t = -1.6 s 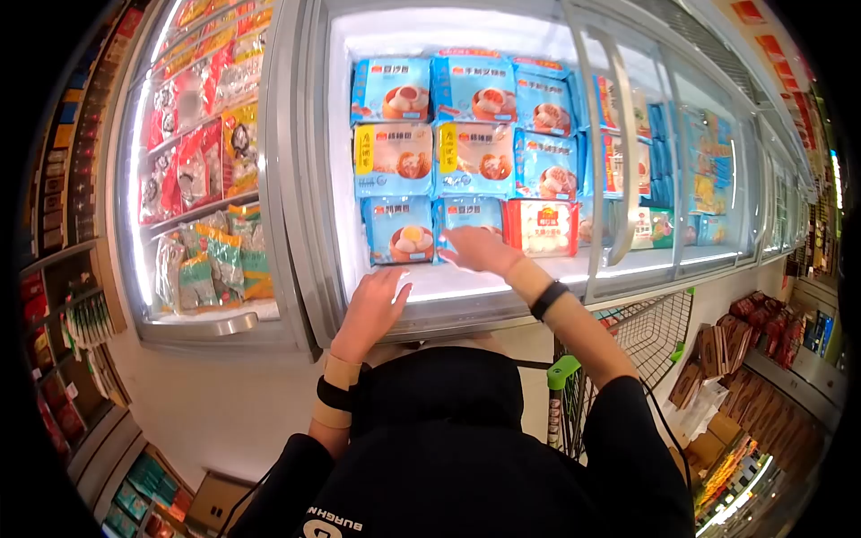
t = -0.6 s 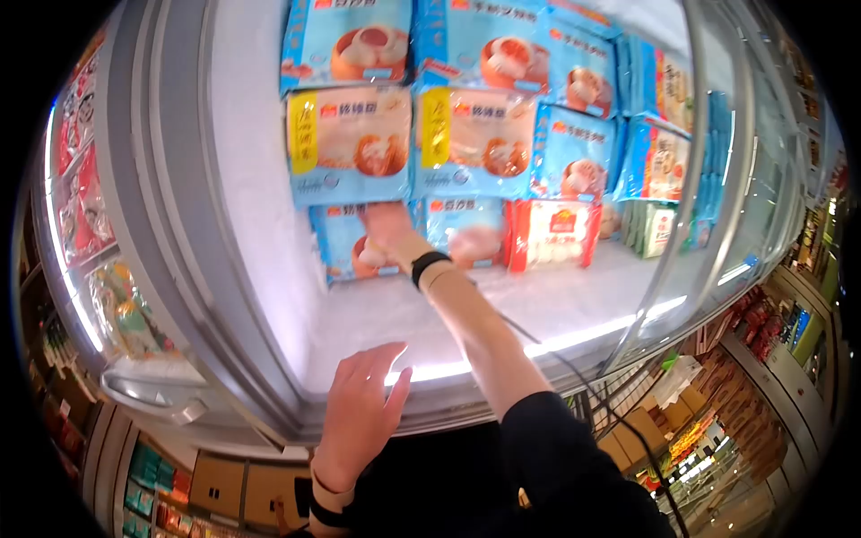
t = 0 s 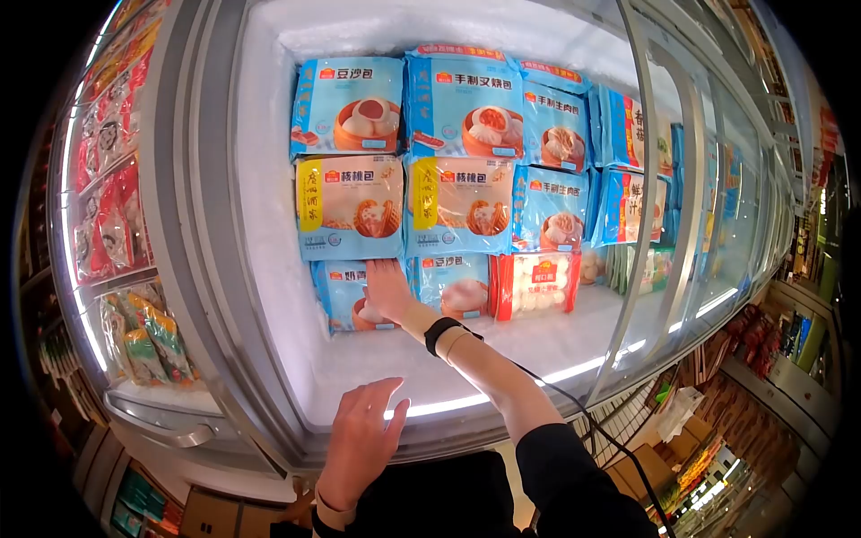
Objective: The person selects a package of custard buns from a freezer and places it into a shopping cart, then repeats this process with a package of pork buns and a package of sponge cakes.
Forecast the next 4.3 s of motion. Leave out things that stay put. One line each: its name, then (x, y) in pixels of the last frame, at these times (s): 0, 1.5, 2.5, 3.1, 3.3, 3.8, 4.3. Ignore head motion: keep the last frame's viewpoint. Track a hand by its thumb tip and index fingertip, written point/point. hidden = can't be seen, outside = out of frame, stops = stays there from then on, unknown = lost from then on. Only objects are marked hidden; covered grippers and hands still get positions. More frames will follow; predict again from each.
light blue custard bun package: (355, 295) (355, 312) outside outside outside outside outside
left hand: (405, 407)/(399, 384) (403, 432)/(398, 409) (298, 525)/(242, 490) outside/(357, 523) outside/(337, 531) outside/(311, 515) outside
right hand: (369, 286)/(369, 265) (373, 318)/(373, 294) (453, 500)/(476, 450) outside/(490, 492) (642, 452)/(530, 459) (530, 498)/(513, 428) (538, 461)/(492, 438)

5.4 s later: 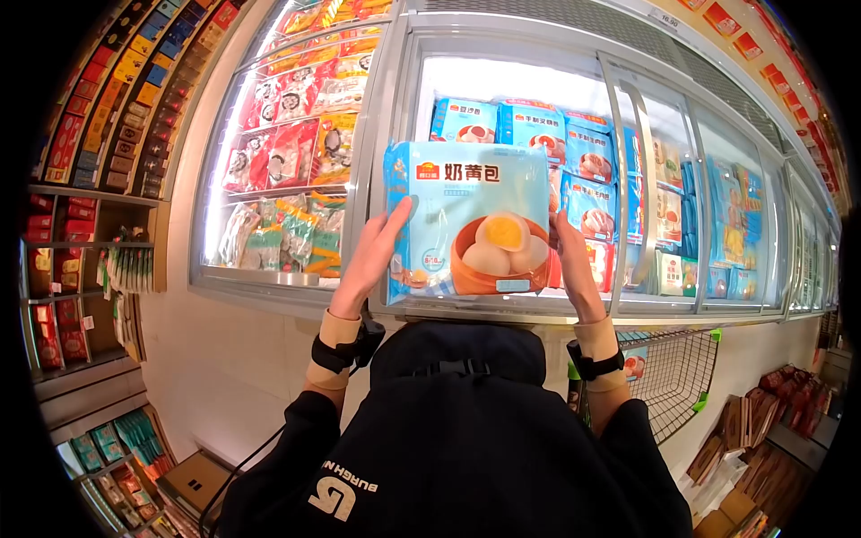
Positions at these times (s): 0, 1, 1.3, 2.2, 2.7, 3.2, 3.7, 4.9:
light blue custard bun package: (468, 222) (462, 225) (464, 225) (466, 256) (459, 263) (426, 253) (391, 293) (453, 518)
left hand: (404, 203)/(420, 216) (393, 208)/(413, 211) (409, 227)/(411, 216) (395, 224)/(414, 203) (393, 241)/(404, 202) (384, 251)/(384, 227) (353, 260)/(370, 263) (395, 480)/(412, 467)
right hand: (563, 210)/(532, 217) (531, 222)/(531, 221) (531, 237)/(531, 224) (560, 247)/(569, 238) (547, 259)/(553, 231) (519, 253)/(517, 234) (484, 295)/(488, 283) (510, 483)/(512, 465)

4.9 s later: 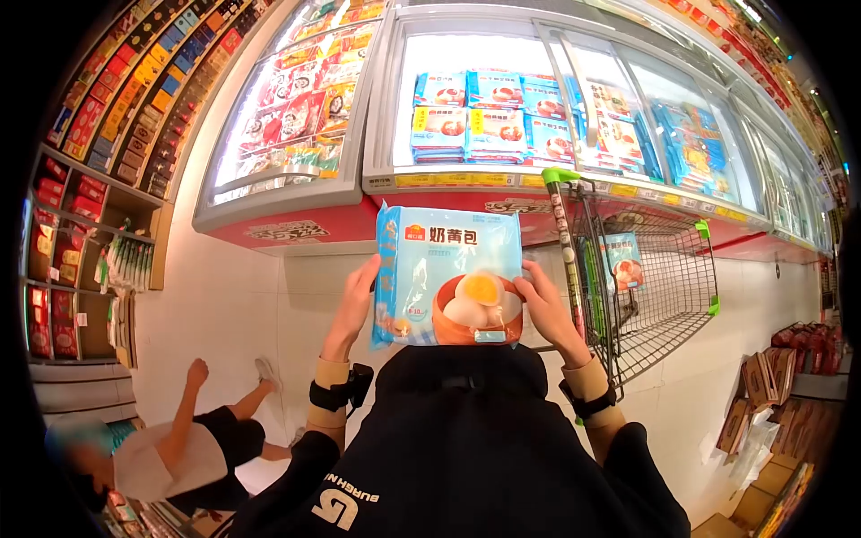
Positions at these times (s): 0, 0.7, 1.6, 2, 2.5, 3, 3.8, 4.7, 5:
light blue custard bun package: (448, 276) (452, 405) (695, 337) (691, 281) (655, 265) stops
left hand: (375, 259)/(397, 265) (379, 396)/(405, 395) (700, 330)/(684, 323) (684, 274)/(661, 279) (653, 253)/(632, 264) (652, 255)/(628, 259) (716, 289)/(702, 297) (477, 469)/(479, 478) (491, 420)/(485, 423)
right hand: (517, 279)/(514, 264) (515, 413)/(517, 390) (716, 346)/(710, 333) (712, 265)/(703, 271) (670, 249)/(665, 259) (660, 250)/(660, 256) (689, 272)/(683, 283) (584, 401)/(589, 427) (553, 355)/(563, 386)

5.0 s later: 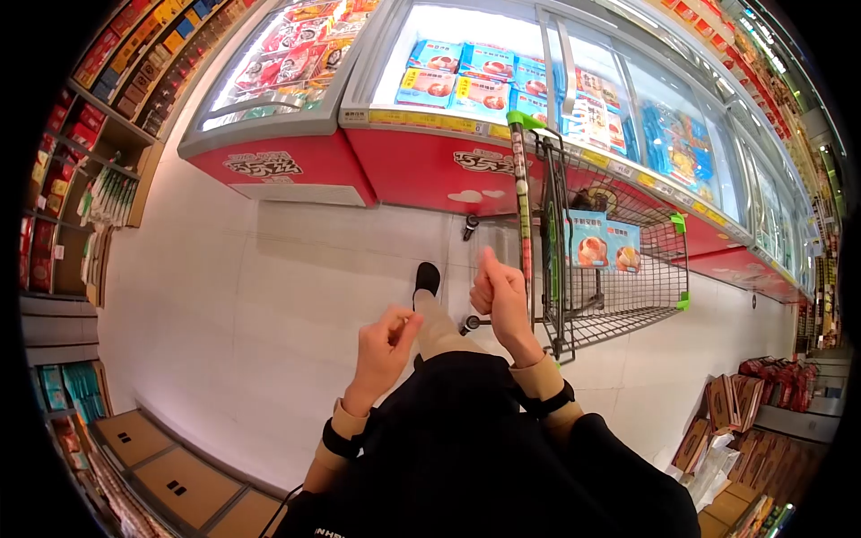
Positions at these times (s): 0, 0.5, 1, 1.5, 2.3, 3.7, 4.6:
left hand: (417, 323)/(411, 327) (390, 139)/(369, 157) (390, 57)/(375, 71) (427, 39)/(424, 46) (455, 129)/(444, 135) (508, 145)/(505, 151) (514, 145)/(511, 150)
right hand: (489, 251)/(500, 293) (486, 130)/(496, 159) (506, 64)/(501, 85) (504, 51)/(495, 59) (503, 75)/(502, 75) (508, 82)/(503, 83) (513, 84)/(505, 84)

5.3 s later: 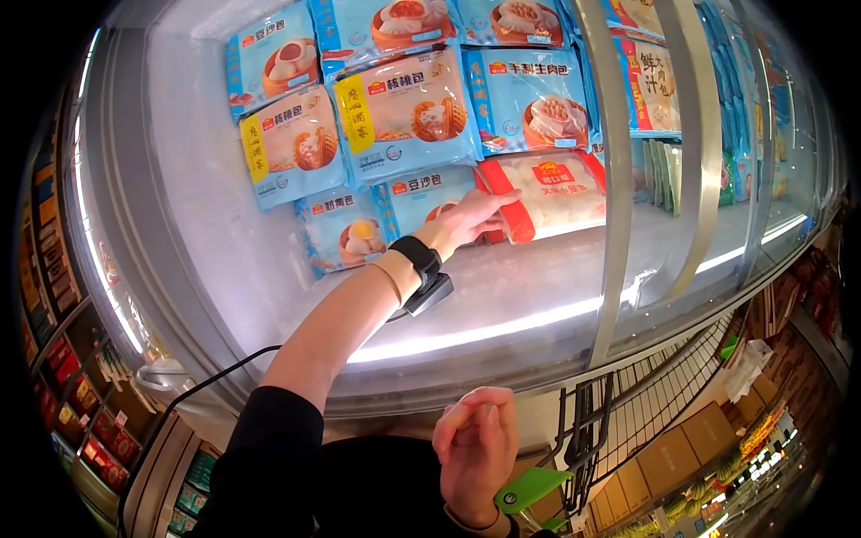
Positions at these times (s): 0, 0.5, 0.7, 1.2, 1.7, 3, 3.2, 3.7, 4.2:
red-edged clear pork bun package: (543, 195) (534, 205) (510, 213) (417, 404) outside outside outside outside outside
left hand: (519, 193)/(515, 198) (513, 208)/(506, 209) (484, 216)/(475, 210) (341, 391)/(339, 348) (234, 536)/(213, 494) outside outside outside outside
right hand: (496, 411)/(468, 395) (499, 444)/(478, 429) (502, 478)/(486, 465) outside/(553, 537) outside outside outside outside outside

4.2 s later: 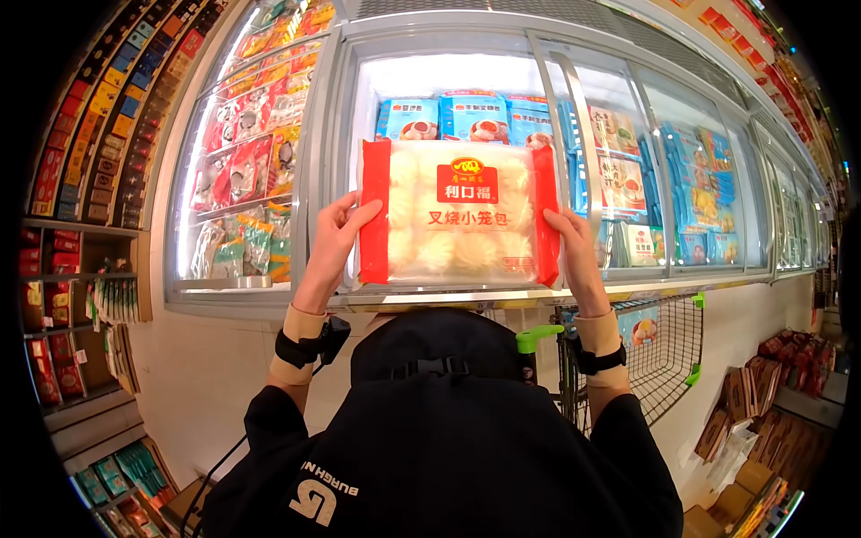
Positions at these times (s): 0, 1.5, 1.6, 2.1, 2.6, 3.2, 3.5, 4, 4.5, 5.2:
red-edged clear pork bun package: (459, 214) (450, 220) (451, 220) (427, 209) (421, 210) (436, 212) (434, 211) (431, 200) (437, 258) (336, 406)
left hand: (375, 204)/(385, 199) (408, 199)/(384, 147) (407, 202)/(389, 145) (353, 174)/(361, 130) (349, 150)/(374, 91) (369, 156)/(400, 85) (376, 149)/(395, 88) (371, 150)/(375, 122) (353, 239)/(370, 237) (275, 404)/(286, 389)
right hand: (549, 212)/(533, 207) (509, 233)/(496, 240) (504, 236)/(490, 243) (506, 246)/(487, 240) (470, 292)/(474, 268) (464, 303)/(472, 264) (463, 301)/(470, 262) (486, 275)/(490, 251) (514, 264)/(502, 257) (393, 404)/(390, 394)

